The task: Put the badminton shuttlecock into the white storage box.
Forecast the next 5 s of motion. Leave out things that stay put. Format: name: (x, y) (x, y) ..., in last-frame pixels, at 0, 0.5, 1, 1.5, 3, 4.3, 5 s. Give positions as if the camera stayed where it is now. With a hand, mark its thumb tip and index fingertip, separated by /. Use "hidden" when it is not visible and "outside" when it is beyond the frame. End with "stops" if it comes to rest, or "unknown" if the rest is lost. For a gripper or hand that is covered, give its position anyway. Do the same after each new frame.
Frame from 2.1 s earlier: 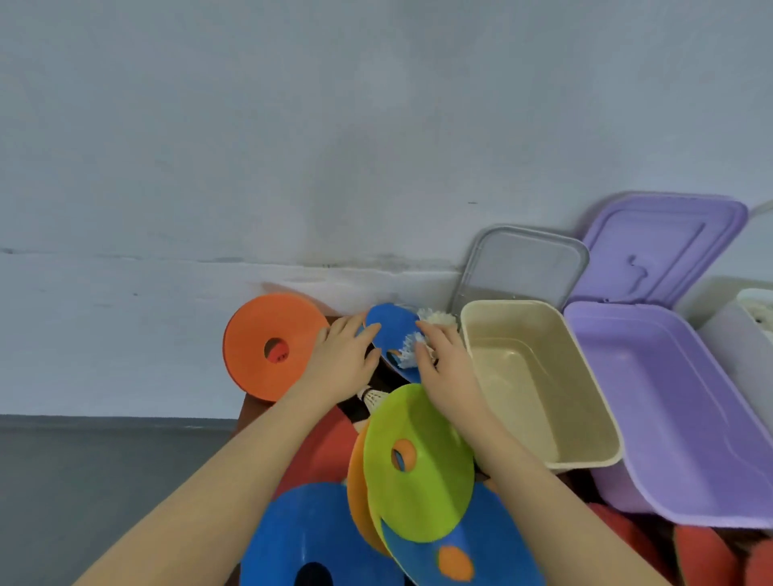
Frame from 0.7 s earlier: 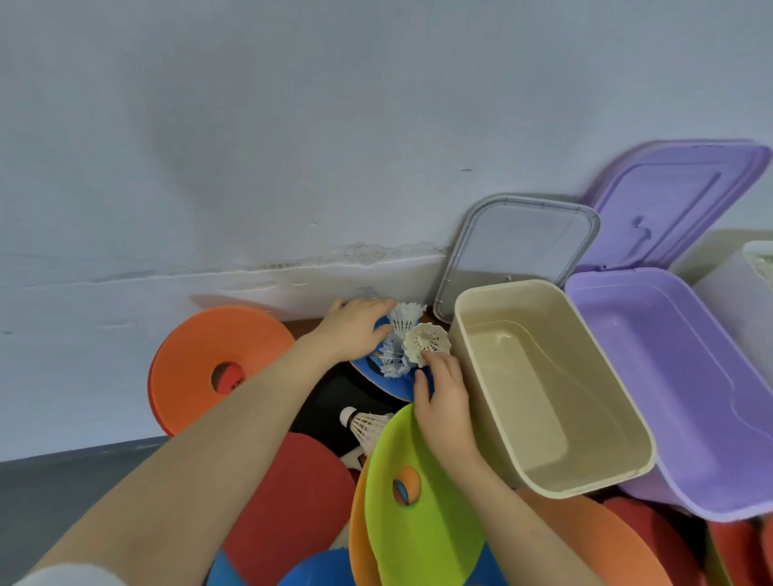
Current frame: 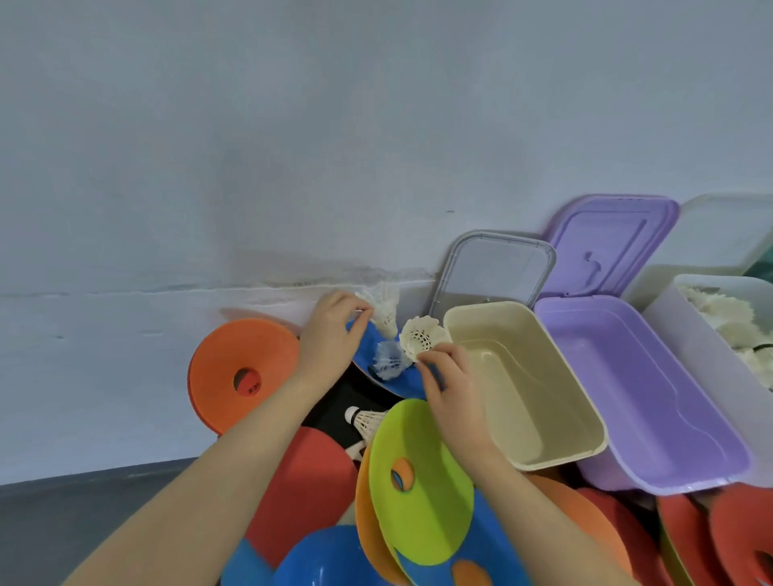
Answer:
white shuttlecock: (383, 307) (494, 330) (695, 369) outside hidden hidden hidden
cream shuttlecock with black band: (423, 338) (527, 362) (692, 384) outside hidden hidden hidden
left hand: (368, 311)/(369, 312) (490, 346)/(487, 343) (710, 380)/(710, 376) outside outside/(772, 357) (344, 390)/(340, 371) (353, 426)/(353, 410)
right hand: (420, 365)/(419, 359) (565, 385)/(552, 374) outside/(746, 392) outside outside (398, 361)/(391, 337) (383, 365)/(393, 346)

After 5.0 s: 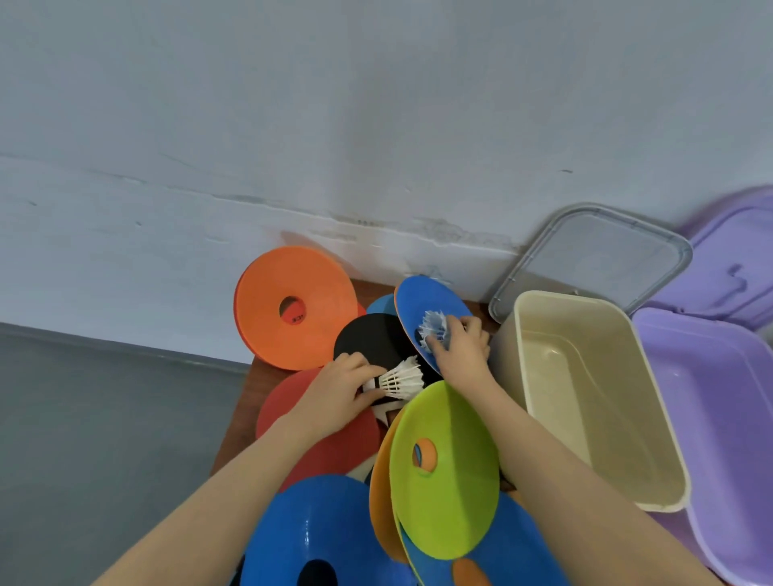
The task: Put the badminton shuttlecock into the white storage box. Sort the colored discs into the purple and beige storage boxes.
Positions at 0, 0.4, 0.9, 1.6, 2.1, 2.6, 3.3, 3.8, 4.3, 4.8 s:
white shuttlecock with black band: (400, 381) (380, 348) (519, 386) outside outside hidden hidden hidden hidden hidden
frayed white shuttlecock: (432, 329) (428, 323) (568, 415) outside outside hidden hidden hidden hidden hidden
left hand: (385, 387)/(389, 371) (363, 364)/(358, 347) (476, 393)/(462, 357) outside outside outside outside outside outside outside
right hand: (432, 333)/(448, 316) (445, 322)/(446, 298) (612, 412)/(589, 369) outside outside outside outside outside outside outside

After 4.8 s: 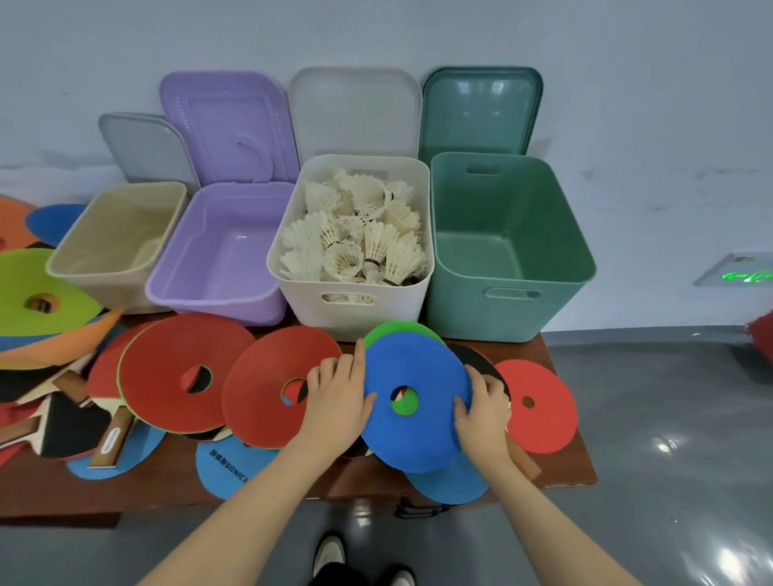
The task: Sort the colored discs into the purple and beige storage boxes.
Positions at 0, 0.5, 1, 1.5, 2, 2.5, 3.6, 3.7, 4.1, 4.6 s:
blue and green disc stack: (412, 399) (398, 376) (297, 387) (293, 392) (231, 348) (201, 246) (241, 262) stops
red disc: (280, 387) (280, 387) (305, 453) hidden hidden hidden hidden hidden hidden hidden
red disc with green rim: (185, 372) (185, 372) (185, 372) (185, 372) (185, 372) (185, 372) (185, 372) (185, 372) (185, 376) (142, 377)
left hand: (368, 415)/(352, 358) (345, 365)/(338, 322) (243, 377)/(222, 335) (245, 388)/(231, 345) (161, 342)/(144, 292) (126, 235)/(114, 193) (124, 271)/(141, 260) (113, 298)/(132, 286) (142, 361)/(136, 323) (88, 342)/(107, 315)
right hand: (459, 398)/(468, 366) (445, 372)/(455, 336) (340, 374)/(341, 340) (325, 382)/(324, 353) (265, 342)/(256, 307) (239, 230)/(225, 212) (202, 262)/(215, 249) (196, 290)/(208, 277) (232, 371)/(256, 346) (215, 367)/(221, 339)

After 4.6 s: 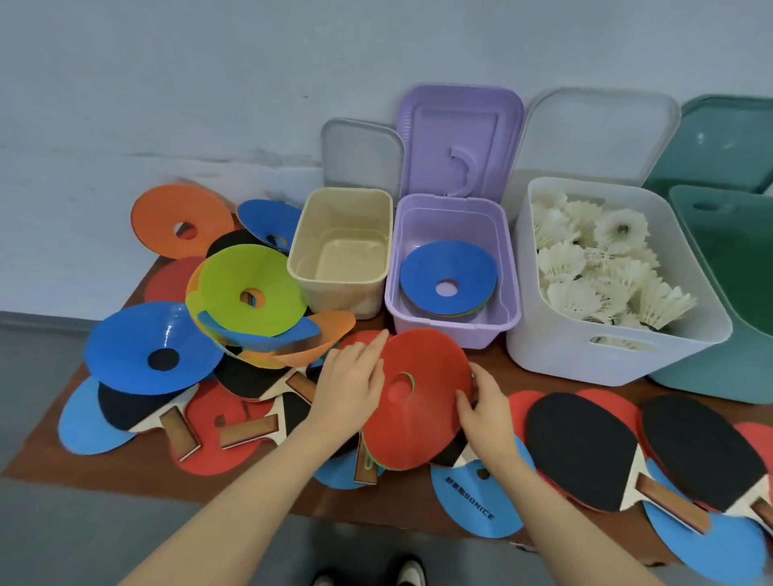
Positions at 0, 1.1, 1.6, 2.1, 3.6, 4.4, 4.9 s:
red disc with green rim: (411, 396) (256, 331) (250, 331) (255, 347) (268, 355) (244, 371) (245, 369)
blue disc: (260, 338) (255, 339) (250, 345) (249, 364) (280, 389) (240, 432) (240, 438)
orange disc: (308, 342) (323, 338) (313, 342) (323, 362) (307, 332) hidden hidden
yellow disc: (223, 344) hidden (207, 365) (200, 381) (175, 348) hidden hidden
left hand: (380, 359)/(383, 331) (204, 302)/(209, 288) (198, 314)/(198, 310) (185, 329)/(194, 305) (252, 393)/(265, 390) (187, 357)/(174, 331) (185, 351)/(180, 316)
right hand: (458, 391)/(461, 362) (312, 341)/(328, 311) (329, 349)/(338, 316) (340, 363)/(344, 336) (312, 351)/(320, 343) (287, 376)/(291, 345) (283, 374)/(290, 346)

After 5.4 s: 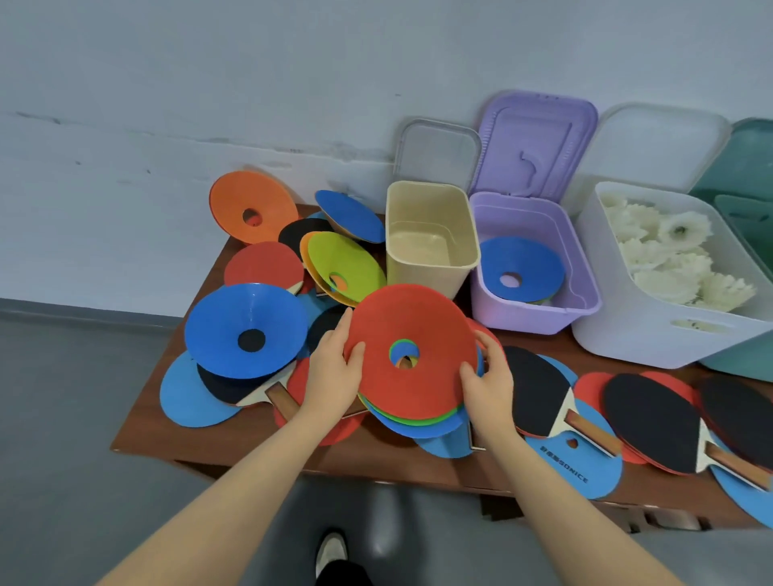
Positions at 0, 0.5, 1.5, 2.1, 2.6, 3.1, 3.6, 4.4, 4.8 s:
red disc with green rim: (409, 352) (414, 400) (523, 258) (516, 271) stops
yellow disc: hidden (419, 332) (544, 179) hidden hidden hidden hidden hidden hidden
lime green disc: (345, 267) (345, 267) (345, 267) (345, 267) (345, 267) (345, 267) (334, 271) (297, 314) (275, 325)
light orange disc: (309, 263) (309, 263) (309, 263) (309, 263) (309, 263) (309, 263) (326, 275) (267, 357) hidden
glossy blue disc: (246, 330) (246, 330) (246, 330) (246, 330) (246, 330) (246, 330) (246, 330) (269, 357) hidden
left hand: (361, 337)/(349, 299) (383, 379)/(360, 334) (483, 230)/(474, 197) (483, 224)/(479, 205) (420, 249)/(410, 237) (327, 271)/(302, 240) (291, 252)/(289, 222) (236, 311)/(237, 289) (228, 311)/(217, 287)
right hand: (466, 363)/(471, 329) (466, 383)/(478, 352) (577, 240)/(583, 212) (548, 252)/(554, 239) (480, 252)/(475, 240) (376, 291)/(378, 288) (360, 300)/(386, 294) (337, 327)/(342, 309) (318, 330)/(318, 310)

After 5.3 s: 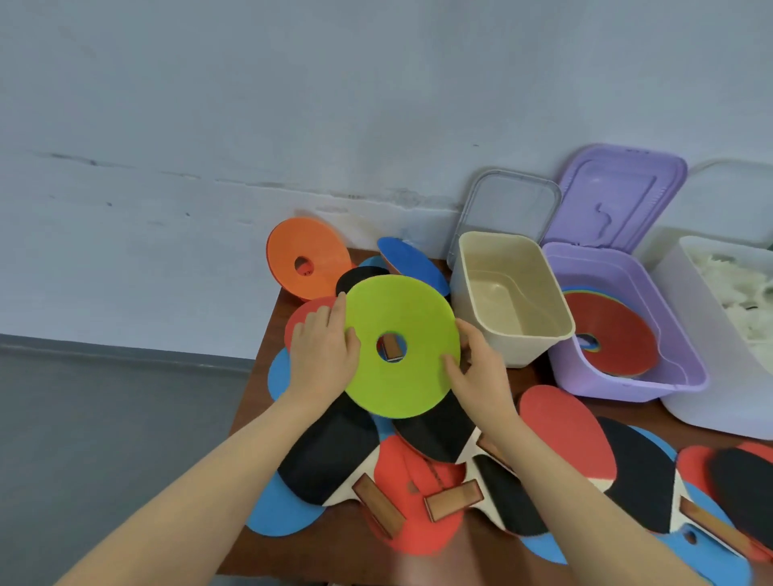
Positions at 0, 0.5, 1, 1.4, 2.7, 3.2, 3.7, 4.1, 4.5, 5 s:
lime green disc: (397, 346) (561, 289) (597, 325) (605, 321) stops
deep orange disc: (308, 259) (308, 259) (308, 259) (308, 259) (313, 254) (333, 255) (333, 289) (345, 317) (336, 312) (430, 281)
blue disc with orange underside: (413, 265) (413, 265) (413, 265) (413, 265) (389, 241) (366, 208) (360, 288) (347, 310) (336, 307) (437, 275)
left hand: (346, 334)/(338, 302) (523, 274)/(512, 245) (592, 289)/(585, 259) (551, 269)/(534, 257) (277, 248)/(267, 220) (289, 234)/(283, 210) (325, 273)/(305, 257) (296, 290)/(290, 267) (295, 294)/(286, 272) (395, 250)/(385, 217)
right hand: (445, 355)/(447, 318) (627, 290)/(624, 262) (645, 320)/(656, 300) (604, 291)/(604, 275) (401, 256)/(391, 243) (378, 227)/(365, 215) (352, 310)/(344, 308) (391, 297)/(405, 285) (377, 288)/(377, 267) (488, 269)/(490, 243)

